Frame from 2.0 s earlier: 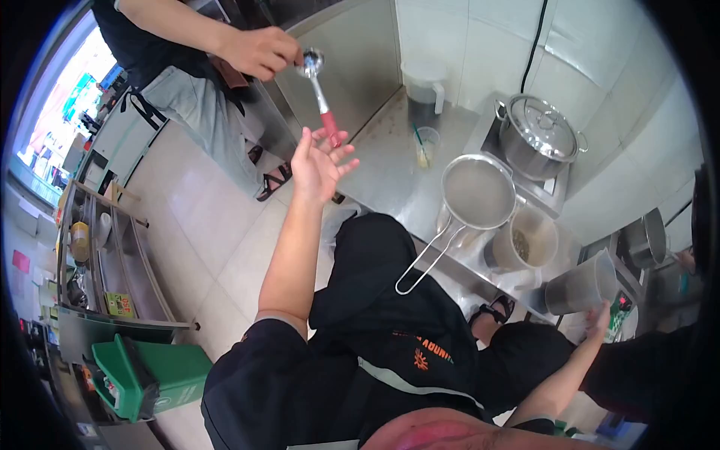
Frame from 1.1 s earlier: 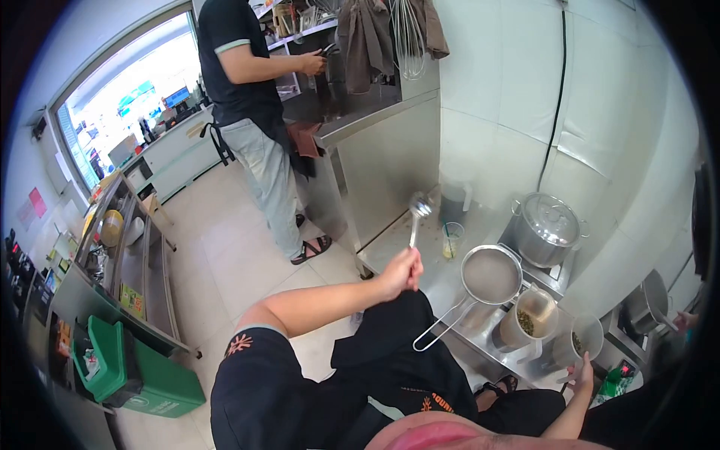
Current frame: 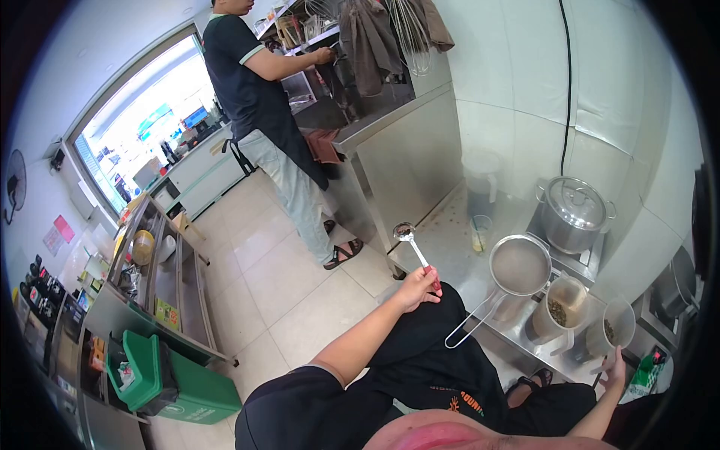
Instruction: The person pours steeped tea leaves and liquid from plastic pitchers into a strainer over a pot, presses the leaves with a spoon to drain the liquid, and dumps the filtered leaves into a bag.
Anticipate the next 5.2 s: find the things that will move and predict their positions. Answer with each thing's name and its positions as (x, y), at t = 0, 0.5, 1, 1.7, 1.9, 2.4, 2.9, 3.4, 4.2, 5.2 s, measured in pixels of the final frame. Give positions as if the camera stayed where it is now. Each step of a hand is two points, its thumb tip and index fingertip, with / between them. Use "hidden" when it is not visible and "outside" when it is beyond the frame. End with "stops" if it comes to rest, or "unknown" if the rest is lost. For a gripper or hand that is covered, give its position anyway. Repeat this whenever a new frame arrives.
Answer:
metal spoon with red handle: (420, 255) (427, 253) (427, 252) (587, 314) (599, 307) (619, 315) (628, 328) (605, 324) (592, 322) hidden
clear plastic pitcher with tea leaves: (558, 309) (558, 309) (558, 309) (558, 309) (558, 309) (559, 323) (565, 338) (516, 254) (495, 234) (496, 227)
left hand: (435, 270)/(436, 277) (437, 273)/(436, 279) (438, 270)/(439, 276) (561, 351)/(560, 349) (561, 340)/(549, 337) (560, 355)/(553, 357) (556, 326)/(549, 331) (512, 227)/(505, 219) (517, 224)/(508, 213) (519, 214)/(518, 196)
right hand: (619, 346)/(610, 353) (620, 347)/(611, 354) (617, 353)/(612, 357) (583, 312)/(567, 317) (600, 311)/(591, 316) (610, 324)/(607, 323) (626, 339)/(624, 339) (604, 335)/(605, 334) (594, 331)/(596, 329) (591, 339)/(591, 331)

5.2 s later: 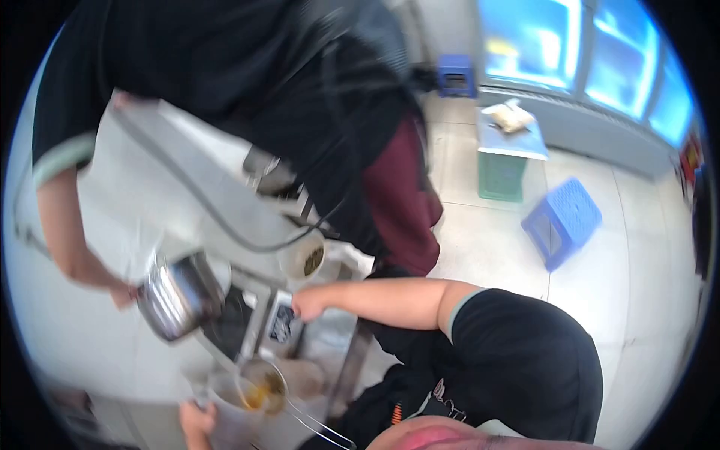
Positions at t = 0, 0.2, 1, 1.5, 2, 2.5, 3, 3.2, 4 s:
metal spoon with red handle: hidden hidden (282, 330) (218, 399) (224, 397) (225, 391) (240, 393) stops
left hand: (211, 408)/(197, 404) (211, 401)/(197, 396) (206, 421)/(199, 420) (211, 423)/(206, 425) (215, 410)/(208, 417) (220, 410)/(212, 413) (227, 410)/(217, 412) stops
right hand: (306, 317)/(300, 317) (309, 316)/(308, 316) (294, 332)/(288, 328) (226, 390)/(221, 391) (227, 392)/(224, 395) (227, 385)/(227, 387) (243, 382)/(245, 383) (243, 374)/(247, 374) (246, 382)/(246, 386)

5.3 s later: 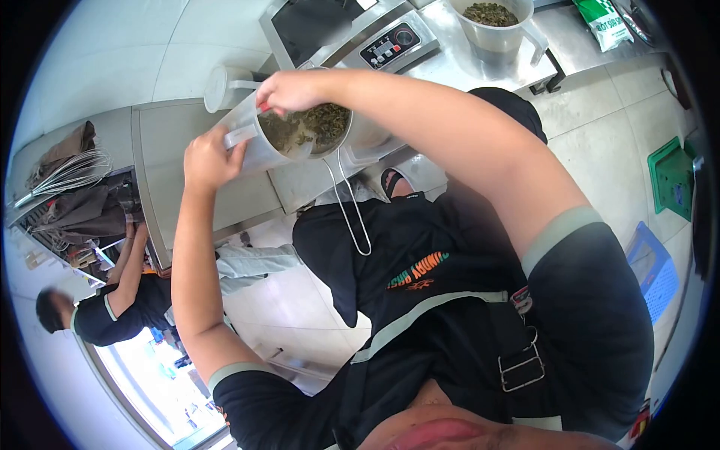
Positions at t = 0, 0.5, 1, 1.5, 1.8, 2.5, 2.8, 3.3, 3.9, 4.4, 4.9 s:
metal spoon with red handle: (268, 109) (278, 114) (301, 100) (281, 111) (296, 111) (284, 118) (279, 120) (312, 93) (290, 93) (298, 97) (286, 98)
clear plastic pitcher with tea leaves: (263, 128) (260, 126) (267, 125) (266, 127) (266, 128) (265, 124) (263, 131) (256, 143) (248, 152) (249, 161) (255, 157)
left hand: (243, 141)/(227, 141) (251, 144)/(234, 144) (249, 136)/(234, 133) (247, 138)/(229, 140) (246, 139)/(231, 135) (253, 137)/(233, 142) (248, 139)/(231, 142) (232, 147)/(219, 151) (218, 151)/(210, 149) (212, 176)/(211, 174) (215, 182)/(218, 175)
right hand: (269, 105)/(257, 112) (289, 106)/(292, 117) (308, 81)/(306, 90) (287, 94)/(276, 108) (304, 95)/(306, 100) (245, 135)/(247, 129) (291, 100)/(291, 111) (327, 85)/(323, 78) (301, 73)/(300, 79) (307, 80)/(310, 83) (295, 79)/(296, 82)

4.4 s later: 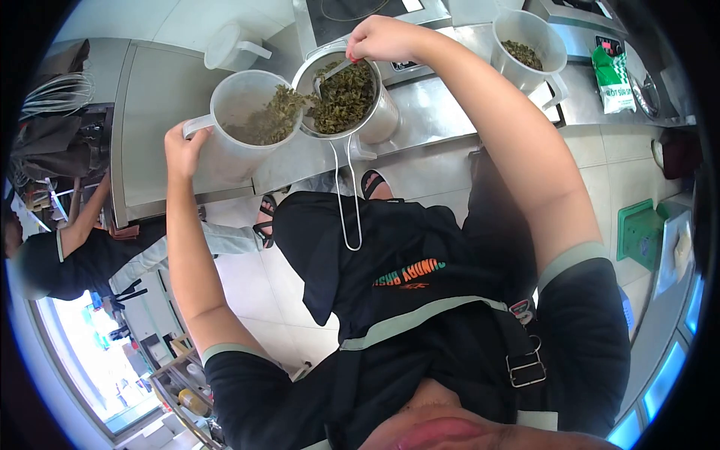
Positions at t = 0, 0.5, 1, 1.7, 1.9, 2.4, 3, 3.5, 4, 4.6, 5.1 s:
metal spoon with red handle: (336, 69) (325, 65) (301, 87) (323, 54) (308, 78) (313, 64) (323, 85) (306, 114) (331, 119) (336, 120) (337, 104)
clear plastic pitcher with tea leaves: (249, 124) (259, 120) (257, 116) (239, 122) (239, 120) (243, 125) (270, 143) (280, 134) stops
left hand: (208, 127)/(205, 126) (208, 136)/(211, 130) (208, 130)/(211, 126) (186, 144)/(190, 138) (181, 142)/(186, 137) (190, 142)/(194, 139) (244, 172)/(247, 173) (266, 173)/(269, 173) (414, 318)/(415, 302) (415, 328)/(419, 309) (417, 302)/(418, 294)
right hand: (354, 54)/(353, 59) (345, 49)/(341, 53) (312, 78)/(311, 77) (343, 42)/(339, 46) (326, 62)/(321, 65) (339, 48)/(330, 50) (335, 72)/(332, 73) (321, 102)/(323, 101) (321, 117)/(329, 109) (328, 119)/(335, 107) (325, 110)/(336, 98)

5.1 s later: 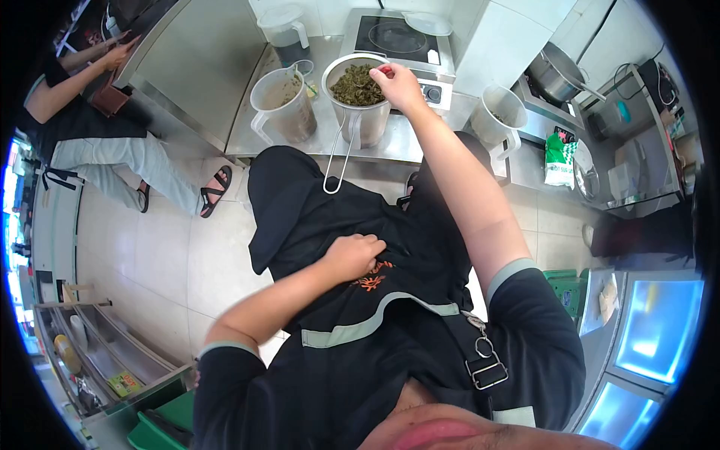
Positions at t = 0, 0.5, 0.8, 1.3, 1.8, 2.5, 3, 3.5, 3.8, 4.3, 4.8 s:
metal spoon with red handle: (379, 77) (383, 56) (376, 65) (368, 58) (371, 72) (360, 78) (367, 55) (367, 76) (374, 77) (371, 71) hidden
left hand: (374, 260)/(376, 251) (374, 238)/(378, 231) (374, 234)/(382, 233) (371, 125)/(378, 121) (357, 125)/(364, 133) (377, 129)/(365, 128) (378, 133)/(386, 144) stops
right hand: (372, 74)/(378, 75) (394, 54)/(393, 52) (393, 61)/(392, 61) (372, 27)/(371, 41) (380, 53)/(378, 70) (363, 70)/(370, 88) (387, 16)/(382, 32) (374, 55)/(375, 73) (392, 44)/(389, 63) (381, 35)/(376, 55) (353, 73)/(358, 89)

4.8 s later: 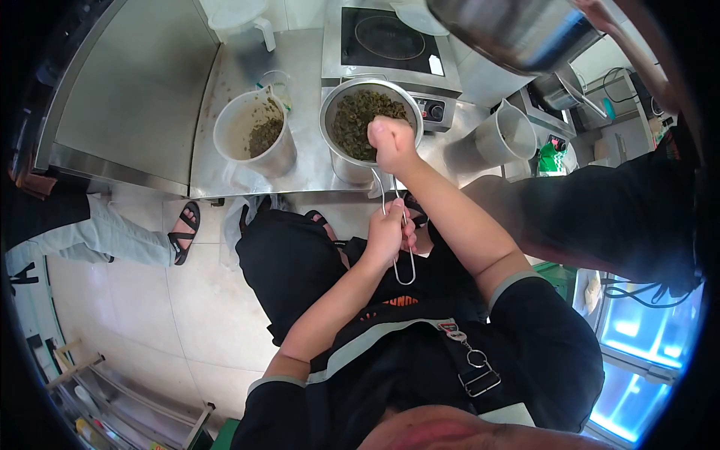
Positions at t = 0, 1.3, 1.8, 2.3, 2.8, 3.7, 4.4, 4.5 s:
metal spoon with red handle: hidden (385, 109) (413, 107) (394, 125) (388, 118) (377, 105) (411, 143) (411, 142)
right hand: (374, 120)/(379, 141) (400, 51)/(397, 73) (442, 60)/(429, 79) (403, 103)/(407, 127) (362, 98)/(371, 121) (372, 82)/(382, 93) (425, 169)/(433, 162) (424, 169)/(432, 162)

